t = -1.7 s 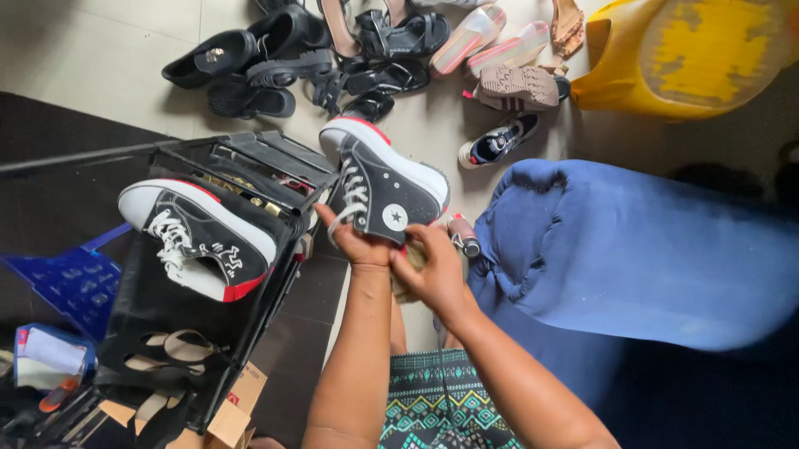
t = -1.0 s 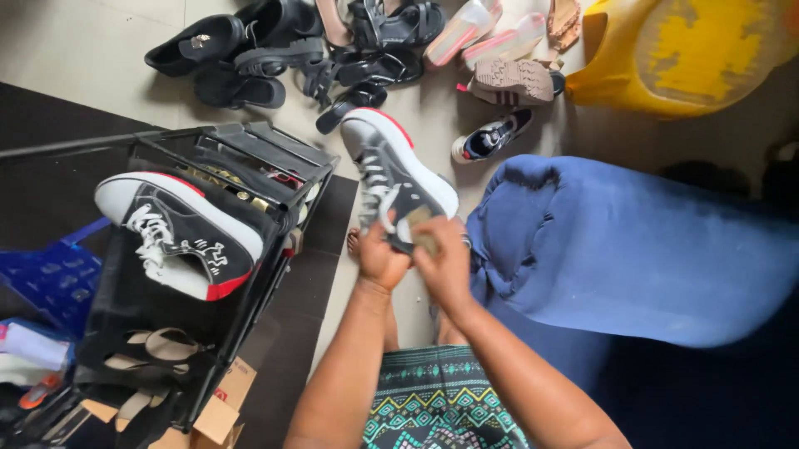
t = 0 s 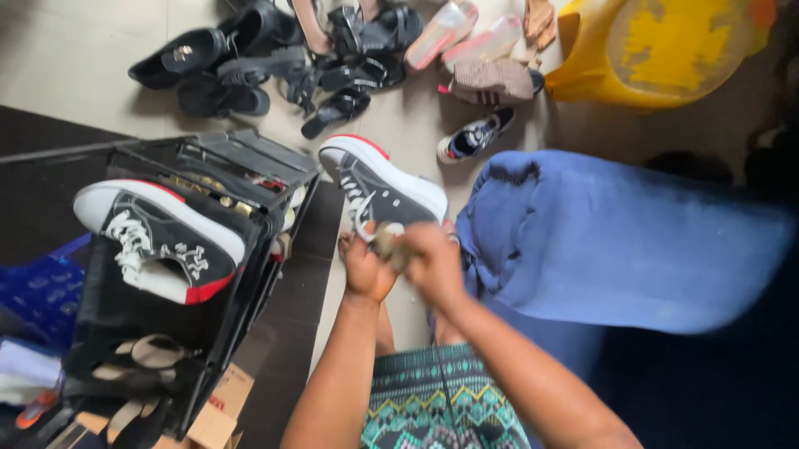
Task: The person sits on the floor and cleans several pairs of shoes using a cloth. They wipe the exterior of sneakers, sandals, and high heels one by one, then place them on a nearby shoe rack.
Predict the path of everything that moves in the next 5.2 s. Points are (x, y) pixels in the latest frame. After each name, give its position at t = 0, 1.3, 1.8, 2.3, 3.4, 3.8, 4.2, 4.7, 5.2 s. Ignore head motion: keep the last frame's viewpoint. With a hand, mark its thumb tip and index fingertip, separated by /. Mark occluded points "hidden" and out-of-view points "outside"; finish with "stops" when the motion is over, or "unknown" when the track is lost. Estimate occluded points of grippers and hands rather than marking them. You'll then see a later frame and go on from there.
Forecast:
black high-top sneaker with white laces: (385, 193) (368, 185) (439, 186) (459, 186) (446, 185) (431, 195) (464, 200) (450, 189) (435, 171)
crumpled khaki cloth: (393, 247) (481, 249) (428, 260) (434, 267) (438, 276) (431, 280) (434, 262) (432, 270) (437, 268)
left hand: (367, 220)/(390, 211) (387, 237)/(391, 221) (428, 226)/(430, 218) (427, 222)/(422, 206) (411, 226)/(420, 220) (420, 237)/(418, 226) (430, 218)/(423, 202) (408, 222)/(410, 216) (425, 208)/(429, 212)
right hand: (418, 244)/(404, 227) (482, 237)/(471, 228) (426, 212)/(408, 211) (439, 221)/(424, 221) (442, 230)/(444, 243) (440, 237)/(433, 243) (450, 219)/(444, 220) (439, 228)/(440, 240) (437, 223)/(430, 228)

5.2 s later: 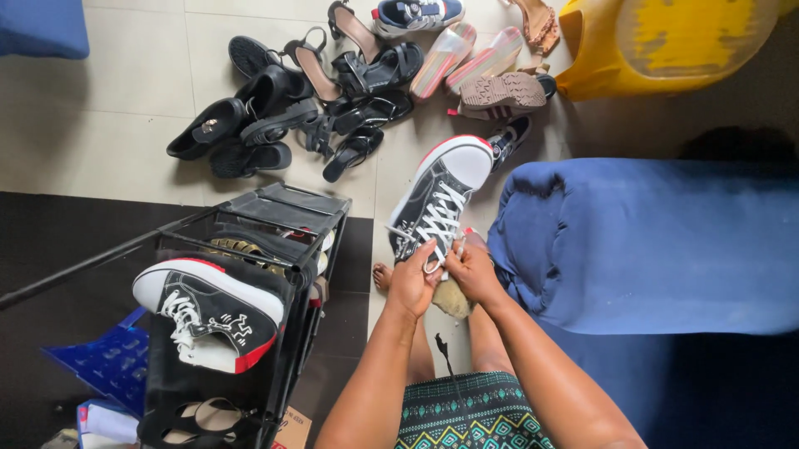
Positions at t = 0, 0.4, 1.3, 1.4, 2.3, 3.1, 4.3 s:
black high-top sneaker with white laces: (437, 203) (413, 207) (377, 239) (384, 240) (393, 257) (377, 247) (373, 225)
crumpled khaki cloth: (452, 298) (440, 307) (422, 190) (393, 222) (421, 193) (359, 225) (429, 166)
left hand: (430, 242)/(435, 245) (394, 249)/(409, 234) (390, 280)/(406, 254) (399, 279)/(412, 257) (378, 286)/(396, 268) (406, 298)/(412, 289) (347, 280)/(363, 243)
right hand: (446, 253)/(440, 258) (427, 262)/(421, 267) (430, 214)/(432, 172) (411, 256)/(391, 236) (425, 210)/(416, 196) (367, 237)/(357, 230) (436, 181)/(439, 146)

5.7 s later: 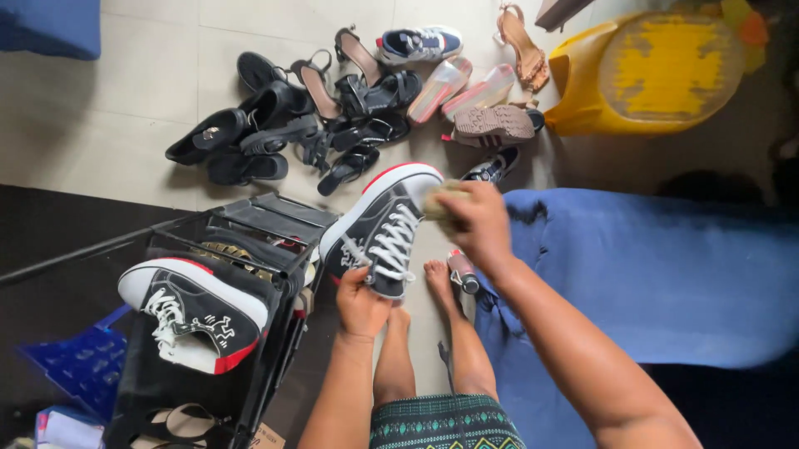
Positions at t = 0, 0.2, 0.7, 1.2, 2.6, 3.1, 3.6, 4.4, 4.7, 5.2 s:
black high-top sneaker with white laces: (381, 231) (377, 240) (373, 260) (350, 266) (171, 346) (198, 315) (203, 304) (210, 296) (206, 290) (195, 286)
black high-top sneaker with white laces: (194, 314) (194, 314) (194, 314) (194, 314) (194, 314) (194, 314) (197, 254) (202, 248) (196, 249) (213, 238)
crumpled khaki cloth: (443, 206) (451, 192) (418, 222) (406, 286) (377, 377) (307, 316) (296, 299) (290, 308) (287, 303) (301, 302)
left hand: (365, 266)/(379, 259) (387, 279)/(400, 270) (395, 285)/(406, 285) (298, 300)/(337, 261) (187, 386)/(174, 377) (242, 363)/(250, 348) (283, 315)/(253, 331) (268, 299)/(260, 303) (281, 292)/(258, 300) (284, 305)/(252, 298)
right hand: (447, 226)/(445, 203) (451, 203)/(447, 193) (444, 241)/(420, 210) (411, 292)/(397, 267) (353, 337)/(353, 348) (281, 293)/(292, 240) (271, 267)/(282, 263) (268, 278)/(281, 277) (260, 278)/(269, 273) (271, 279)/(280, 274)

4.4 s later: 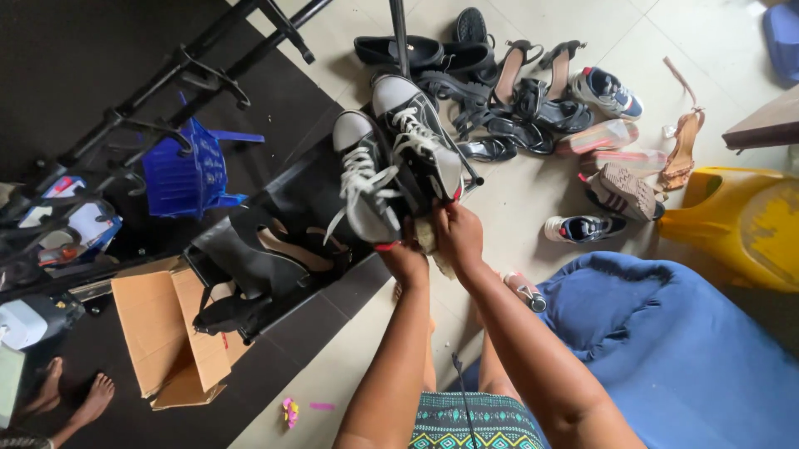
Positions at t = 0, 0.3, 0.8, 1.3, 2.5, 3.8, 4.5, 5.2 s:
black high-top sneaker with white laces: (366, 181) (361, 174) (369, 163) (382, 205) stops
black high-top sneaker with white laces: (419, 137) (409, 134) (416, 135) (429, 196) stops
crumpled khaki cloth: (431, 242) (434, 236) (441, 243) (502, 263) (669, 223) (691, 188) (625, 187) (607, 184)
striped wedge sandal with clear strap: (597, 138) (597, 138) (597, 138) (597, 138) (597, 138) (597, 165) (597, 166) (549, 184)
left hand: (405, 220)/(389, 218) (414, 222)/(385, 214) (414, 234)/(397, 209) (449, 277)/(442, 256) (553, 229)/(548, 222) (595, 165)/(606, 167) (593, 150)/(622, 156) (630, 242)/(634, 207)
right hand: (436, 203)/(438, 211) (433, 199)/(434, 200) (435, 206)/(437, 207) (547, 247)/(514, 230) (667, 218)/(675, 220) (678, 197)/(703, 186) (616, 213)/(623, 192) (608, 216)/(601, 205)

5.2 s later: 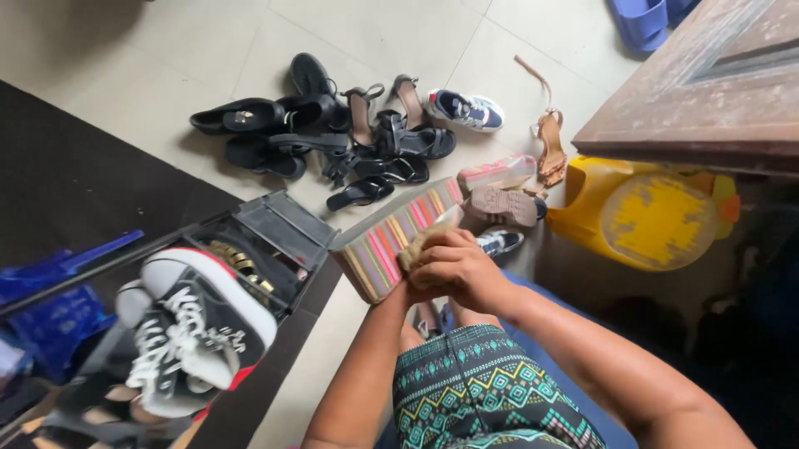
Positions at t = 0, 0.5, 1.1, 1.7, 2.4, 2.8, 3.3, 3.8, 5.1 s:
crumpled khaki cloth: (422, 249) (509, 194) (493, 242) (513, 228) (536, 186) (492, 235) (503, 227) (504, 225) (468, 221)
striped wedge sandal with clear strap: (393, 239) (452, 231) (446, 189) (482, 192) (475, 193) (492, 198) (501, 197) (503, 190) (453, 218)
left hand: (482, 287)/(485, 242) (461, 238)/(477, 188) (427, 228)/(440, 199) (427, 254)/(447, 237) (426, 245)/(434, 221) (427, 232)/(430, 214) (441, 233)/(437, 210) (434, 233)/(436, 212) (415, 275)/(399, 233)
right hand: (432, 284)/(416, 278) (510, 222)/(517, 192) (526, 218)/(491, 211) (536, 199)/(507, 185) (527, 210)/(541, 201) (517, 243)/(512, 207) (528, 229)/(536, 201) (534, 246)/(523, 204) (483, 217)/(480, 219)

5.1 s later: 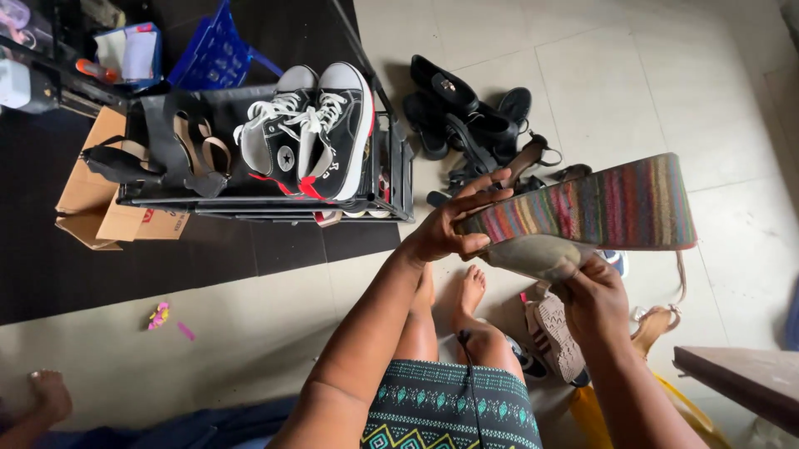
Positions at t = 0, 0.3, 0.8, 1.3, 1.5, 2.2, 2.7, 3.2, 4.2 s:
crumpled khaki cloth: (543, 258) (513, 261) (527, 239) (556, 239) (632, 224) (550, 217) (595, 188) (509, 237) (581, 189)
striped wedge sandal with clear strap: (577, 215) (539, 212) (560, 187) (580, 189) (545, 181) (527, 183) (519, 164) (505, 156) (529, 191)
left hand: (480, 245)/(506, 196) (469, 253)/(477, 189) (493, 237)/(496, 176) (516, 231)/(516, 178) (496, 226)/(494, 187) (484, 216)/(489, 199) (469, 192)/(500, 188) (470, 173)/(507, 176) (493, 213)/(501, 216)
right hand: (562, 264)/(555, 266) (525, 272)/(518, 253) (548, 236)/(543, 231) (590, 239)/(581, 228) (648, 234)/(634, 211) (558, 227)/(538, 208) (595, 206)/(620, 174) (513, 251)/(505, 242) (576, 218)/(595, 193)

